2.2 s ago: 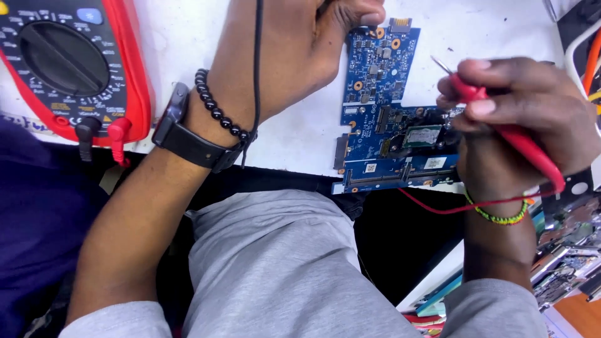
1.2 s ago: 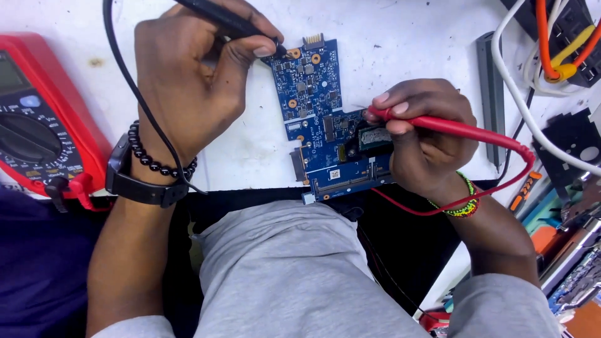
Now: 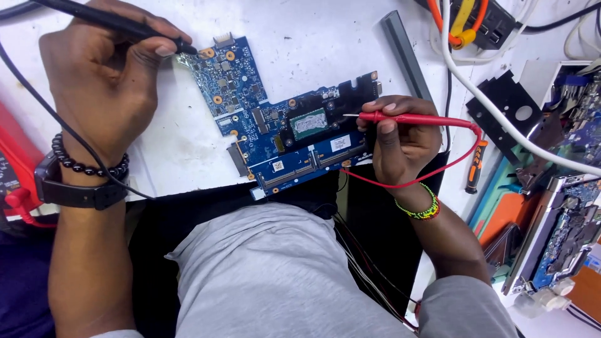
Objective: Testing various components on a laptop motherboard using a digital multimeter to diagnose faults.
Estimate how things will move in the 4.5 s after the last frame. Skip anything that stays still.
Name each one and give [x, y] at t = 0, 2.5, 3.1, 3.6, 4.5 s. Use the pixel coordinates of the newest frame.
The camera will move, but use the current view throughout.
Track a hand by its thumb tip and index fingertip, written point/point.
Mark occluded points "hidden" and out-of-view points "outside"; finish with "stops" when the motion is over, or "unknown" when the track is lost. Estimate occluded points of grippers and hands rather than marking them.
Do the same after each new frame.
red multimeter test probe: [413, 119] [392, 129] [404, 122] [394, 128] [376, 139]
black multimeter test probe: [122, 24] [181, 35] [162, 37] [139, 11] [74, 104]
left hand: [167, 22]/[177, 37] [162, 32]/[161, 28] [203, 49]/[193, 35] [173, 15]/[177, 8] [102, 83]/[139, 84]
right hand: [382, 122]/[386, 112] [360, 136]/[368, 124] [374, 124]/[361, 120] [383, 132]/[359, 131] [375, 138]/[350, 136]

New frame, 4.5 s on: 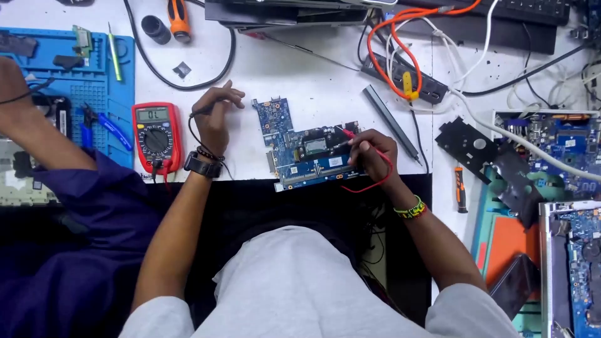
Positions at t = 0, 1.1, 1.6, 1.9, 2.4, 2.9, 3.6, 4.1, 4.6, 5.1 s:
red multimeter test probe: [367, 146] [348, 138] [328, 124] [332, 117] [330, 127] [328, 131] [329, 129] [330, 132] [337, 121] [333, 113]
black multimeter test probe: [211, 106] [245, 125] [248, 143] stops
left hand: [224, 99]/[238, 101] [272, 127]/[270, 118] [268, 138]/[268, 133] [273, 133]/[273, 132] [273, 136]/[272, 130] [273, 135]/[272, 131] [276, 136]/[271, 129] [276, 135]/[271, 128] [273, 138]/[274, 135] [271, 136]/[270, 135]
right hand: [364, 143]/[351, 145] [340, 143]/[333, 142] [311, 127]/[316, 123] [314, 123]/[318, 119] [311, 127]/[315, 124] [308, 130]/[314, 126] [308, 128]/[313, 125] [309, 131]/[314, 128] [318, 125]/[320, 123] [317, 120]/[319, 120]

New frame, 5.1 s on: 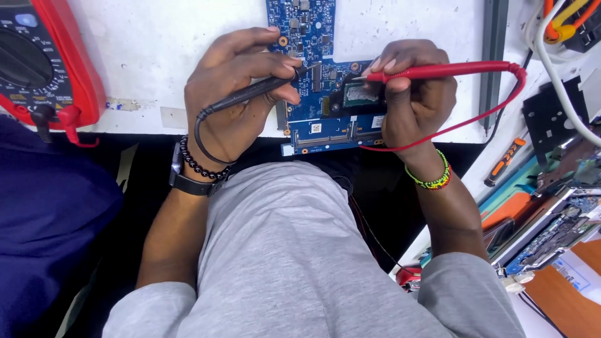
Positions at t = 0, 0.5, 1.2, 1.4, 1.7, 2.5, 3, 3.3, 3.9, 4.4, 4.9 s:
red multimeter test probe: [437, 70] [434, 71] [432, 74] [431, 75] [429, 75] [432, 75] [413, 89] [418, 82] [399, 90] stops
black multimeter test probe: [252, 91] [229, 78] [216, 62] [226, 61] [232, 63] [226, 65] stops
left hand: [298, 92]/[295, 84] [273, 73]/[264, 68] [262, 64]/[246, 25] [269, 61]/[267, 39] [276, 66]/[271, 43] stops
right hand: [401, 80]/[394, 66] [391, 80]/[387, 68] [387, 80]/[385, 67] [387, 81]/[383, 68] [386, 79]/[384, 68] [387, 79]/[386, 67] [369, 85]/[373, 74] [374, 80]/[379, 70] [359, 86]/[366, 71] [355, 93]/[365, 77] [355, 90]/[363, 81]

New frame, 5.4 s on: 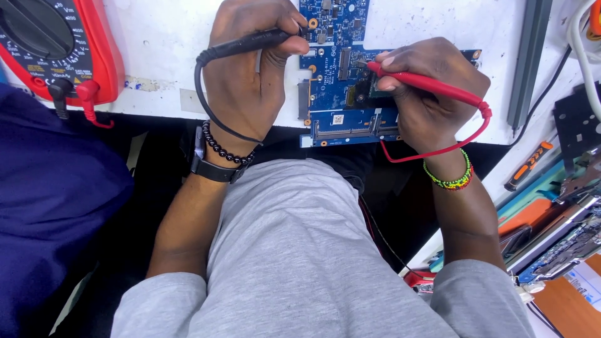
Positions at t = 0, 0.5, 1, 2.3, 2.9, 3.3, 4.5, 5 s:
red multimeter test probe: [426, 84] [424, 84] [422, 85] [422, 90] [421, 34] [427, 57] hidden [487, 80]
black multimeter test probe: [249, 43] [249, 43] [250, 43] [251, 44] [225, 7] outside outside [329, 40]
left hand: [299, 43]/[295, 23] [300, 41]/[296, 23] [298, 46]/[296, 23] [302, 50]/[296, 24] [303, 31]/[311, 36] [314, 32]/[303, 4] [320, 18]/[324, 5] [335, 40]/[324, 33]
right hand: [381, 76]/[389, 70] [379, 78]/[385, 72] [384, 76]/[386, 75] [384, 75]/[381, 84] [393, 62]/[398, 52] [384, 55]/[389, 48] unknown

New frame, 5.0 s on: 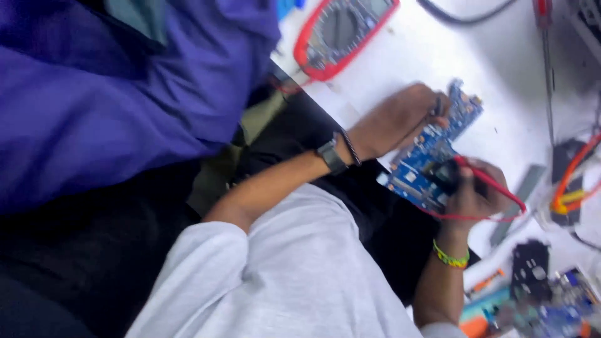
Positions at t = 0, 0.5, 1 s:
red multimeter test probe: [488, 181] [463, 164] [463, 167]
black multimeter test probe: [437, 107] [430, 86] [431, 87]
left hand: [440, 110]/[437, 102] [437, 92]/[426, 95] [437, 92]/[434, 93]
right hand: [461, 149]/[465, 148] [441, 151]/[446, 148] [443, 151]/[449, 147]

